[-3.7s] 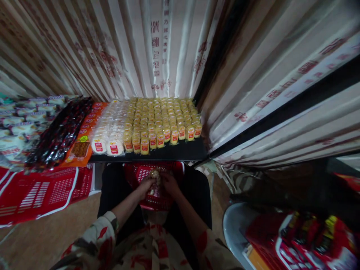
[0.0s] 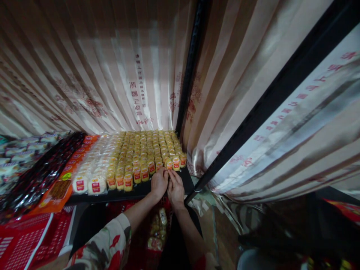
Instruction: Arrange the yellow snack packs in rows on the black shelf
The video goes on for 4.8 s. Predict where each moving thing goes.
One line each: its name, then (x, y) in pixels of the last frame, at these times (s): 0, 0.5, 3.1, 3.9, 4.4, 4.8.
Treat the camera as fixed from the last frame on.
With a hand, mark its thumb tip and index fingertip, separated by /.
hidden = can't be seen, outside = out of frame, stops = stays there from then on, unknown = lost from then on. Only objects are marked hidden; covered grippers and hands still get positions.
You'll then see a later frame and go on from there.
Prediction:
yellow snack pack: hidden hidden (151, 213) (158, 203) (171, 187) (181, 168)
right hand: (171, 181)/(167, 171) (171, 182)/(165, 174) (154, 217)/(154, 212) (160, 210)/(163, 199) (174, 193)/(173, 184) (180, 187)/(181, 174)

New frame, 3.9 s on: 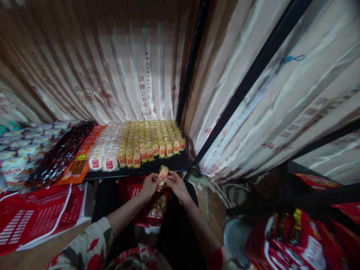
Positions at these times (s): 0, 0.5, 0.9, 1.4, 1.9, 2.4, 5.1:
yellow snack pack: (163, 175) (173, 164) (182, 150) (187, 149) (185, 146) stops
left hand: (162, 178)/(161, 178) (173, 166)/(172, 165) (179, 154)/(179, 154) (184, 152)/(184, 150) (183, 149)/(183, 142) (180, 155)/(184, 152) unknown
right hand: (166, 178)/(167, 172) (176, 167)/(175, 162) (181, 164)/(182, 154) (181, 161)/(186, 152) (181, 159)/(183, 151) (180, 159)/(182, 152) (151, 192)/(150, 186)

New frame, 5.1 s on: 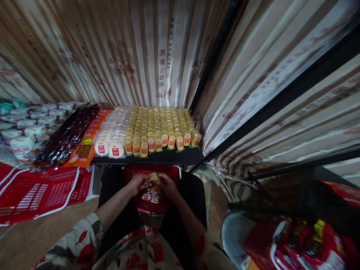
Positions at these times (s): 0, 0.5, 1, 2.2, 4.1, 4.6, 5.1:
yellow snack pack: (154, 178) (163, 173) (180, 157) (190, 141) stops
right hand: (157, 183)/(156, 177) (165, 177)/(163, 172) (184, 163)/(184, 156) (190, 155)/(188, 146) unknown

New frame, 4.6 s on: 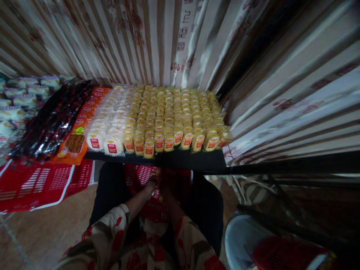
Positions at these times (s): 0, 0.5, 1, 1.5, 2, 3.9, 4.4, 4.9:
yellow snack pack: hidden (158, 177) (172, 181) (182, 151) (179, 145) stops
left hand: (158, 182)/(160, 180) (159, 184)/(159, 180) (169, 185)/(169, 181) (177, 164)/(179, 150) (173, 165)/(181, 153) unknown

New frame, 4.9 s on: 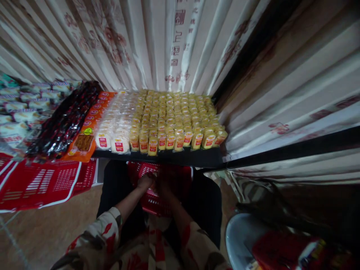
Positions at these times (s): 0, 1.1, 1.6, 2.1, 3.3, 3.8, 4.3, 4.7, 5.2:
yellow snack pack: hidden hidden hidden hidden hidden hidden (173, 177) (189, 167) (204, 148)
left hand: (153, 177)/(153, 179) (183, 160)/(190, 153) (183, 160)/(191, 151) (183, 159)/(191, 150) unknown
right hand: (155, 182)/(152, 181) (195, 150)/(193, 146) (194, 149)/(194, 145) (193, 152)/(190, 146) unknown

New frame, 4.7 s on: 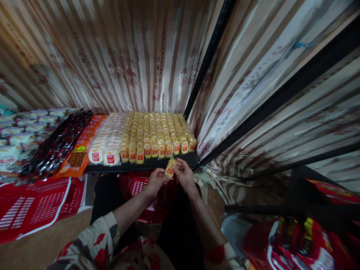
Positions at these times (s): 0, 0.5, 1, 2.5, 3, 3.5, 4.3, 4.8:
yellow snack pack: (170, 169) (181, 153) (178, 150) stops
yellow snack pack: hidden hidden hidden hidden hidden (152, 184) (149, 156) (149, 154)
left hand: (171, 176)/(167, 173) (174, 167)/(175, 161) (174, 166)/(179, 158) (152, 183)/(154, 183) (153, 186)/(154, 184) (151, 190)/(149, 188) (146, 163)/(147, 155) (145, 165)/(145, 155)
right hand: (174, 167)/(176, 160) (182, 154)/(183, 148) (182, 154)/(184, 149) unknown

